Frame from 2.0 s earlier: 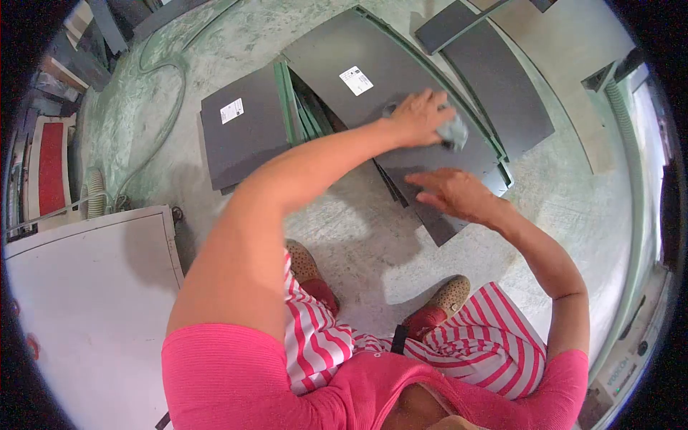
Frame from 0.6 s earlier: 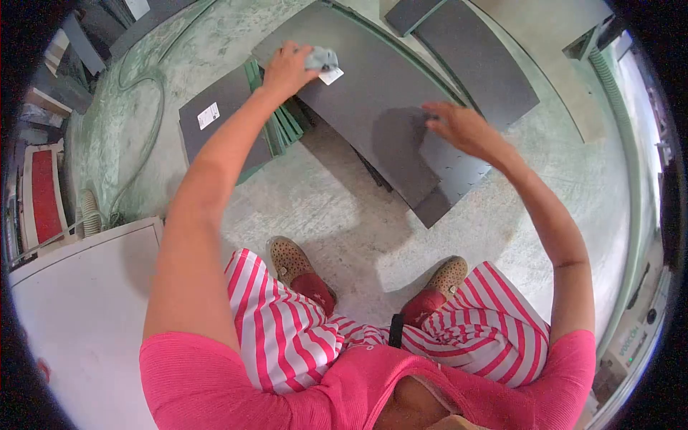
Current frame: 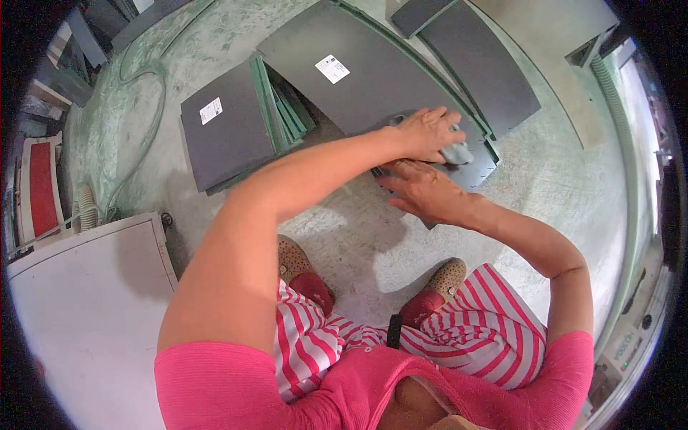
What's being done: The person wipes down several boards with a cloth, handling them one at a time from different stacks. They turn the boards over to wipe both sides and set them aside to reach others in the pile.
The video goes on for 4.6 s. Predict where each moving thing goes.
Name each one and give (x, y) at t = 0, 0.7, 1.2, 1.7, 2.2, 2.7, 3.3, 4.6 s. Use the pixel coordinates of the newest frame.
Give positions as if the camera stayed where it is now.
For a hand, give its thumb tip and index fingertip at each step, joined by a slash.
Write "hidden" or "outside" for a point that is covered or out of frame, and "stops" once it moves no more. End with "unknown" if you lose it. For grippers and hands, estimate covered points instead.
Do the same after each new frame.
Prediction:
light blue-gray cloth: (456, 153) (379, 163) (315, 62) (351, 74) (392, 127) (358, 16) (426, 164) (409, 113)
left hand: (440, 156)/(460, 137) (363, 169)/(380, 144) (308, 74)/(300, 51) (341, 87)/(340, 61) (379, 133)/(394, 112) (357, 25)/(345, 7) (412, 166)/(429, 145) (398, 117)/(408, 92)
right hand: (395, 203)/(383, 180) (434, 137)/(431, 108) unknown

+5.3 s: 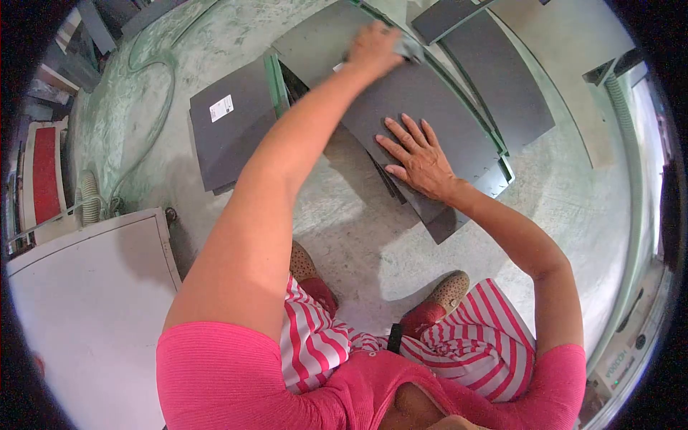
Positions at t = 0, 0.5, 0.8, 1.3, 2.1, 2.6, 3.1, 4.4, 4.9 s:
light blue-gray cloth: (406, 47) (324, 57) (373, 114) (377, 89) (365, 24) (460, 105) (398, 185) (265, 113) (264, 141)
left hand: (398, 60)/(397, 35) (321, 71)/(317, 45) (358, 124)/(365, 94) (367, 101)/(368, 73) (360, 36)/(347, 18) (450, 110)/(454, 88) (385, 188)/(410, 175) (262, 131)/(255, 103) (257, 153)/(249, 125)
right hand: (388, 168)/(380, 137) (395, 148)/(389, 118) (408, 126)/(411, 97) (422, 117)/(422, 95) (414, 122)/(417, 101) (372, 202)/(366, 184) (381, 239)/(377, 222) (417, 142)/(409, 116) unknown

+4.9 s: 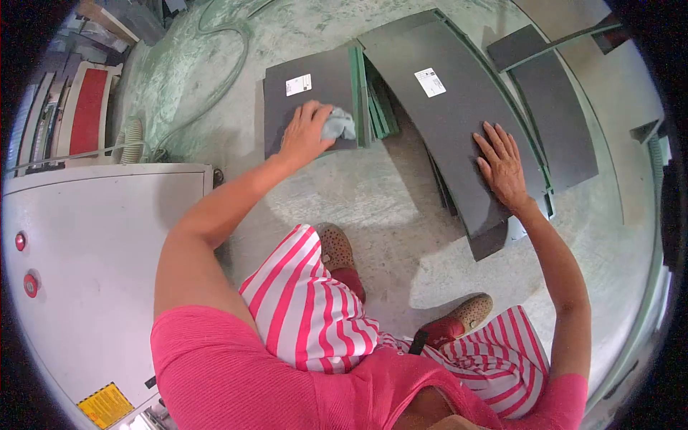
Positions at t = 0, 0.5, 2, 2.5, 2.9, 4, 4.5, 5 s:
light blue-gray cloth: (339, 125) (323, 60) (282, 71) (295, 129) (295, 65) (346, 80) (334, 72) (331, 103)
left hand: (329, 134)/(328, 106) (319, 74)/(307, 54) (283, 80)/(266, 69) (291, 140)/(282, 114) (297, 77)/(279, 64) (337, 93)/(329, 69) (329, 85)/(322, 60) (324, 116)/(316, 89)

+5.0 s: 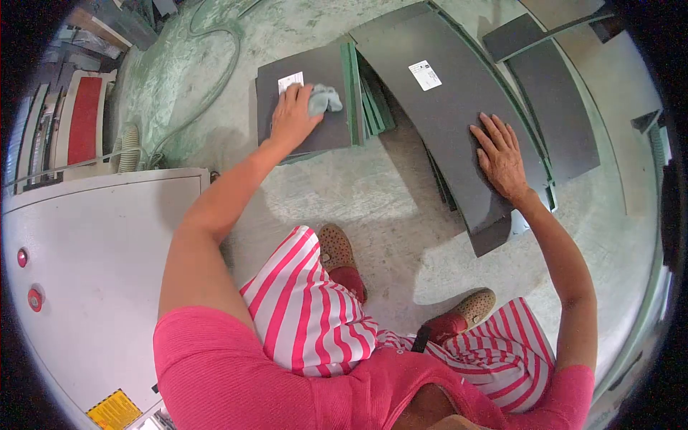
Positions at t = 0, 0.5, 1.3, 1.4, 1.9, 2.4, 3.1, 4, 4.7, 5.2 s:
light blue-gray cloth: (325, 100) (317, 53) (306, 50) (309, 52) (302, 89) (305, 97) (296, 64) (299, 69) (307, 60) (304, 99)
left hand: (318, 113)/(309, 87) (313, 66)/(299, 48) (306, 63)/(290, 48) (308, 64)/(291, 49) (297, 103)/(286, 80) (299, 111)/(288, 88) (293, 76)/(278, 63) (293, 81)/(278, 63) (303, 74)/(289, 57) (301, 112)/(290, 87)

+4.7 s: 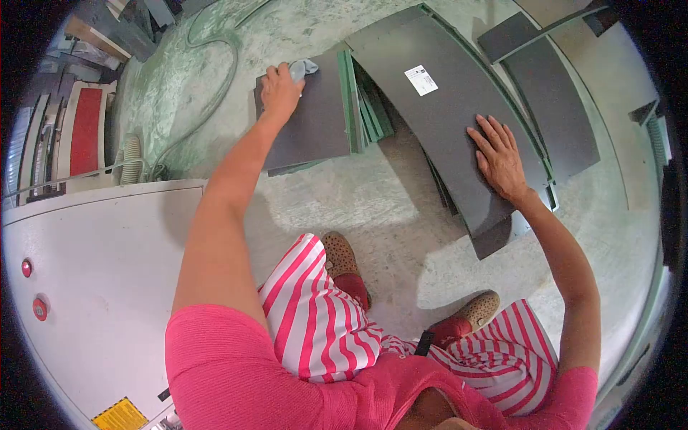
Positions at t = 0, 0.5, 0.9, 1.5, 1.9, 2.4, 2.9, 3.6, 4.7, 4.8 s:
light blue-gray cloth: (303, 69) (302, 109) (302, 68) (281, 87) (304, 109) (293, 70) (327, 119) (330, 118) (416, 53) (425, 54)
left hand: (300, 84)/(285, 67) (299, 122)/(287, 98) (301, 83)/(285, 66) (283, 98)/(267, 83) (297, 124)/(285, 101) (292, 80)/(276, 67) (321, 132)/(316, 104) (324, 127)/(317, 99) (413, 67)/(407, 45) (417, 64)/(408, 43)

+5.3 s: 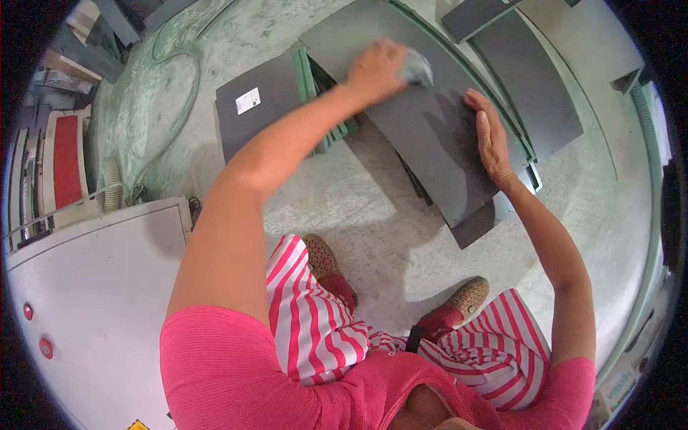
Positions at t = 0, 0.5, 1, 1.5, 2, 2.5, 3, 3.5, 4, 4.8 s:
light blue-gray cloth: (416, 69) (456, 147) (438, 42) (492, 181) (480, 189) (504, 129) (463, 92) (401, 73) (414, 136) (379, 76)
left hand: (403, 77)/(403, 51) (440, 140)/(454, 114) (430, 51)/(419, 29) (481, 176)/(503, 164) (467, 184)/(490, 172) (491, 136)/(497, 114) (448, 101)/(454, 77) (386, 83)/(387, 58) (399, 141)/(413, 119) (366, 87)/(366, 64)
right hand: (481, 110)/(472, 95) (507, 100)/(485, 89) (479, 110)/(467, 103) (404, 220)/(396, 200) (415, 218)/(409, 201) (409, 228)/(404, 218) (420, 203)/(416, 194) (445, 128)/(443, 107) (455, 121)/(454, 98) (455, 122)/(449, 103)

